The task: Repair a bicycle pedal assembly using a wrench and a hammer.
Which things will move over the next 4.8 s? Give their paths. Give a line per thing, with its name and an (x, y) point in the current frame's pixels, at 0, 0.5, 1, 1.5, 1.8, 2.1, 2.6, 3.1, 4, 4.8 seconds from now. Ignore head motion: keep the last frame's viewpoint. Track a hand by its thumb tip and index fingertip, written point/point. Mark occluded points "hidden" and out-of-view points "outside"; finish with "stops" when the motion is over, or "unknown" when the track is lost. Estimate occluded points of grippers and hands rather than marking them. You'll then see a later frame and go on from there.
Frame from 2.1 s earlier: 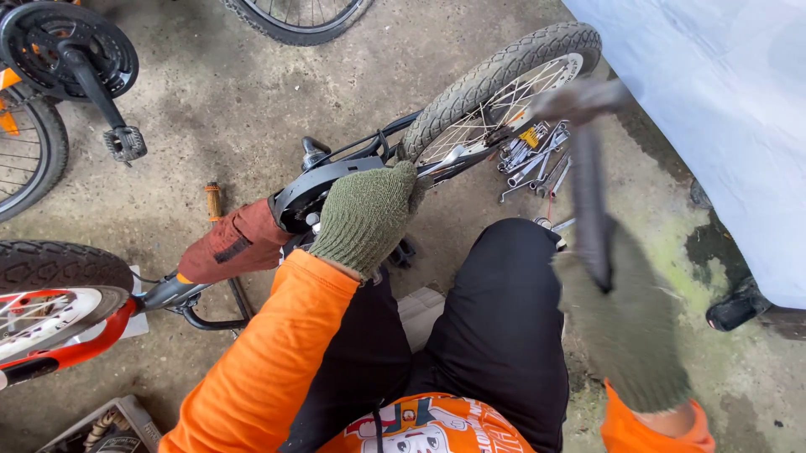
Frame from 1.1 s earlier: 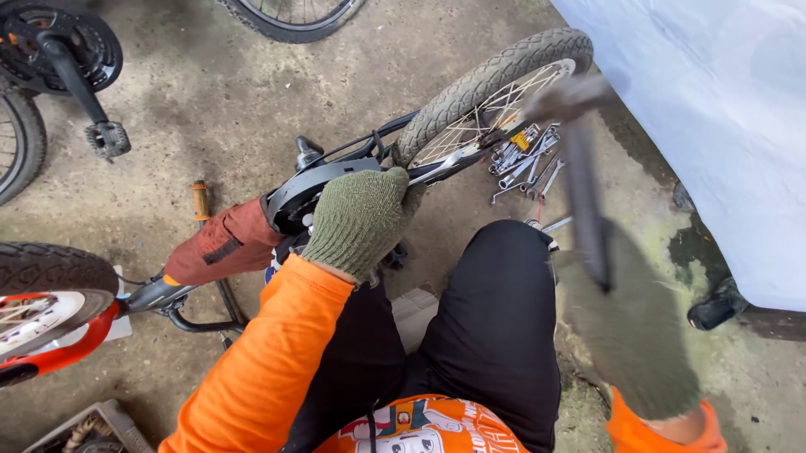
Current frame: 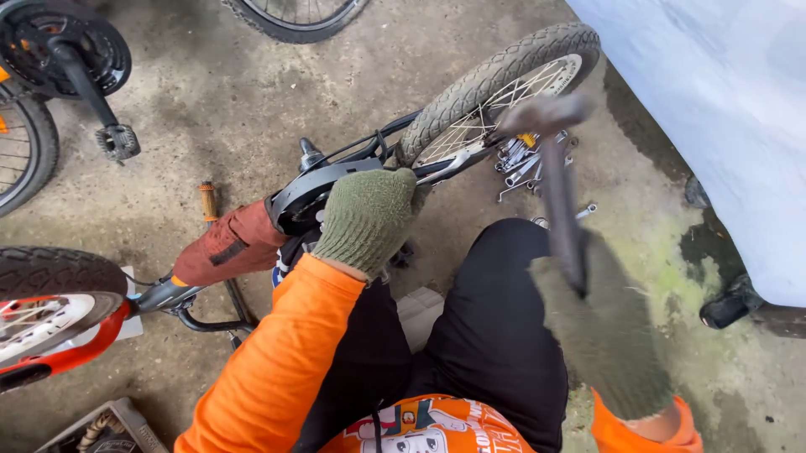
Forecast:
ball-peen hammer: (558, 191) (542, 191) (522, 197) (501, 224) (496, 225) (495, 224) (493, 224) (493, 222) (443, 203) (449, 198)
silver combination wrench: (431, 175) (430, 172) (427, 176) (395, 193) (341, 188) (343, 186) (377, 158) (367, 103) (389, 98) (434, 89)
black bicycle pedal: hidden hidden hidden (338, 297) (309, 307) (307, 305) (321, 284) (359, 261) (373, 255) (367, 259)
small black and red bicycle: (300, 195) (300, 195) (300, 195) (295, 196) (301, 202) (301, 206) (309, 208) (313, 204) (320, 186) (320, 186)
left hand: (424, 190)/(400, 196) (422, 188)/(394, 196) (418, 192)/(393, 192) (387, 209)/(374, 192) (357, 207)/(367, 186) (351, 197)/(364, 190) (389, 170)/(401, 178) (372, 115)/(414, 135) (396, 111)/(423, 118) (450, 110)/(457, 108)
right hand: (540, 273)/(553, 250) (535, 264)/(540, 249) (513, 254)/(524, 237) (490, 272)/(498, 253) (482, 270)/(482, 254) (482, 270)/(482, 253) (481, 269)/(480, 258) (480, 267)/(481, 251) (398, 257)/(409, 240) (376, 256)/(398, 227)

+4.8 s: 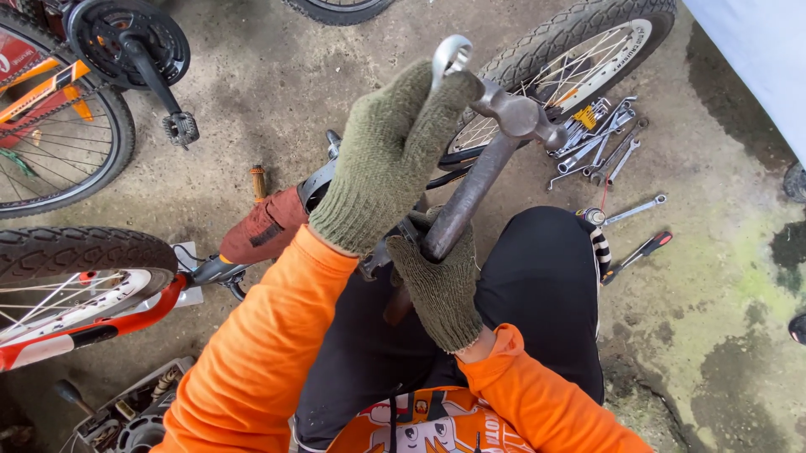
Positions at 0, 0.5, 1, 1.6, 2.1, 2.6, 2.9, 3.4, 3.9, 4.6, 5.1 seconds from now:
ball-peen hammer: (474, 189) (480, 192) (508, 206) (572, 222) (542, 218) (572, 209) (668, 223) (573, 203) (502, 244) (519, 212) (716, 171)
silver combination wrench: (443, 69) (470, 129) (461, 164) (456, 168) stops
black bicycle pedal: (384, 249) (381, 256) (409, 256) (391, 255) (397, 255) (396, 251) (402, 251) (399, 254) hidden hidden hidden
left hand: (459, 94)/(472, 91) (459, 153)/(471, 123) (428, 189)/(432, 171) (415, 194)/(417, 187) (424, 180)/(423, 159) (427, 180)/(402, 187) (430, 180)/(401, 192) (426, 174)/(402, 187) (423, 177)/(410, 184) (428, 184)/(420, 163) (422, 181)/(418, 173)
right hand: (393, 247)/(418, 217) (399, 237)/(419, 222) (433, 235)/(468, 212) (517, 260)/(541, 248) (505, 267)/(525, 251) (542, 257)/(559, 247) (578, 283)/(583, 254) (555, 280)/(561, 265) (517, 295)/(522, 283) (525, 274)/(534, 262) (648, 269)/(649, 241)

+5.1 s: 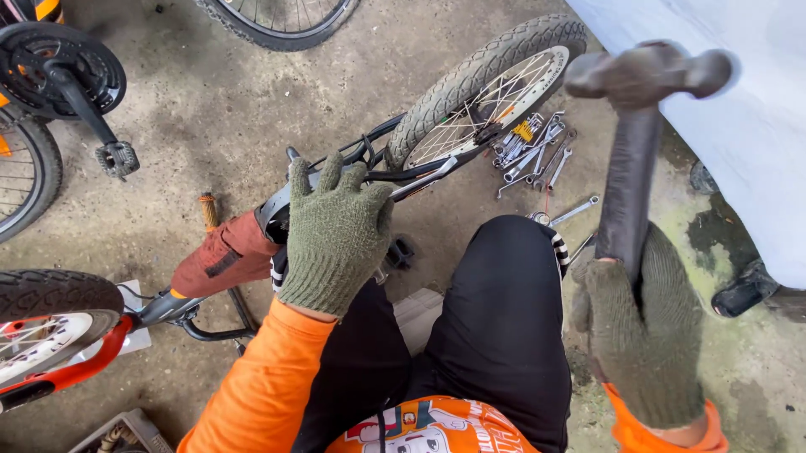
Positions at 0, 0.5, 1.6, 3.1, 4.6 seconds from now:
ball-peen hammer: (630, 176) (510, 212) (457, 220) (486, 203) (479, 226)
silver combination wrench: (413, 185) (412, 184) (405, 187) (416, 202) (384, 131)
black bicycle pedal: hidden (380, 267) (372, 267) (352, 276) (383, 268)
left hand: (387, 203)/(381, 197) (384, 206)/(381, 196) (380, 205)/(377, 209) (357, 206)/(357, 212) (389, 198)/(372, 207)
right hand: (590, 263)/(588, 238) (519, 282)/(520, 262) (465, 277)/(472, 266) (490, 276)/(493, 264) (457, 271)/(474, 246)

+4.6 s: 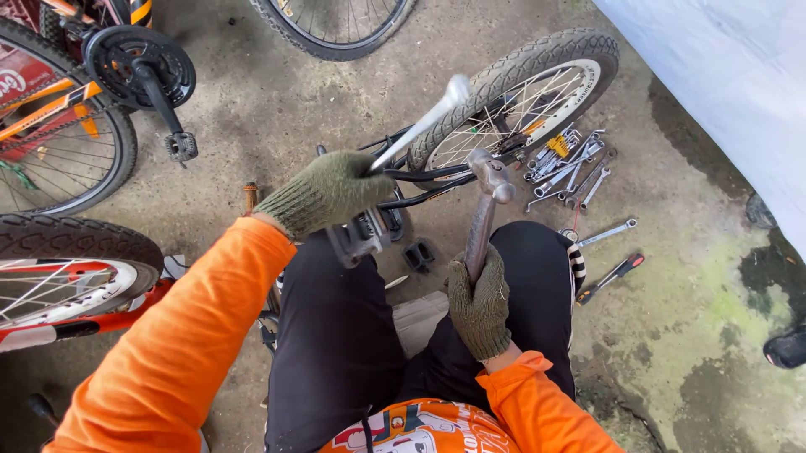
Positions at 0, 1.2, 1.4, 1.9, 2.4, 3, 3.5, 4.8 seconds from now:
ball-peen hammer: (482, 224) (497, 212) (491, 208) (530, 210) (531, 202) (496, 232) (485, 202) (470, 204)
silver combination wrench: (413, 133) (440, 154) (438, 62) (507, 213) (515, 264) (465, 242) stops
black bicycle pedal: (361, 235) (379, 215) stops
small black and red bicycle: (315, 195) (315, 195) (315, 195) (315, 195) (315, 195) (325, 206) (316, 219) (322, 216)
left hand: (392, 185)/(378, 194) (415, 156)/(383, 175) (429, 104)/(409, 132) (482, 222)/(481, 217) (478, 274)/(476, 257) (470, 195)/(465, 190) (455, 189)/(465, 175) (449, 154)/(458, 131)
right hand: (456, 266)/(475, 244) (470, 261)/(479, 249) (463, 261)/(473, 250) (493, 258)/(504, 240) (512, 239)/(507, 235) (483, 226)/(485, 244) (480, 223)/(473, 242) (459, 229)/(460, 234)

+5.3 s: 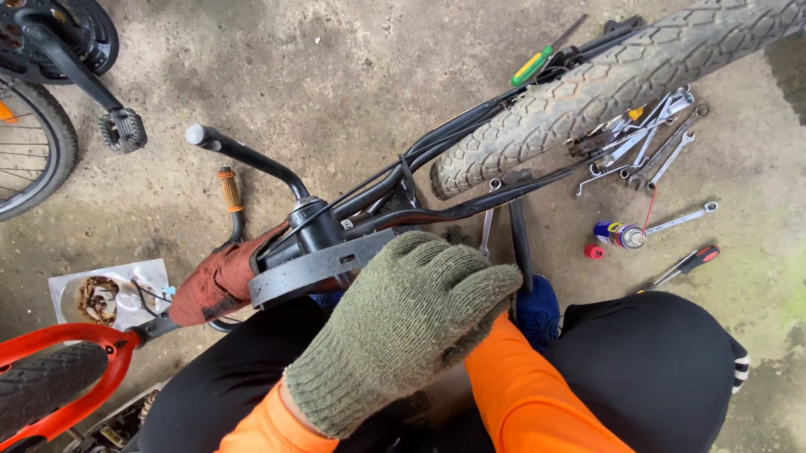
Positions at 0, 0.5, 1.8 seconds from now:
small black and red bicycle: (314, 264) (322, 242) (268, 248)
left hand: (492, 313)/(513, 272) (523, 282)/(537, 240) (484, 225)/(478, 155)
right hand: (485, 260)/(489, 262) (478, 292)/(487, 296) (508, 252)/(521, 251)

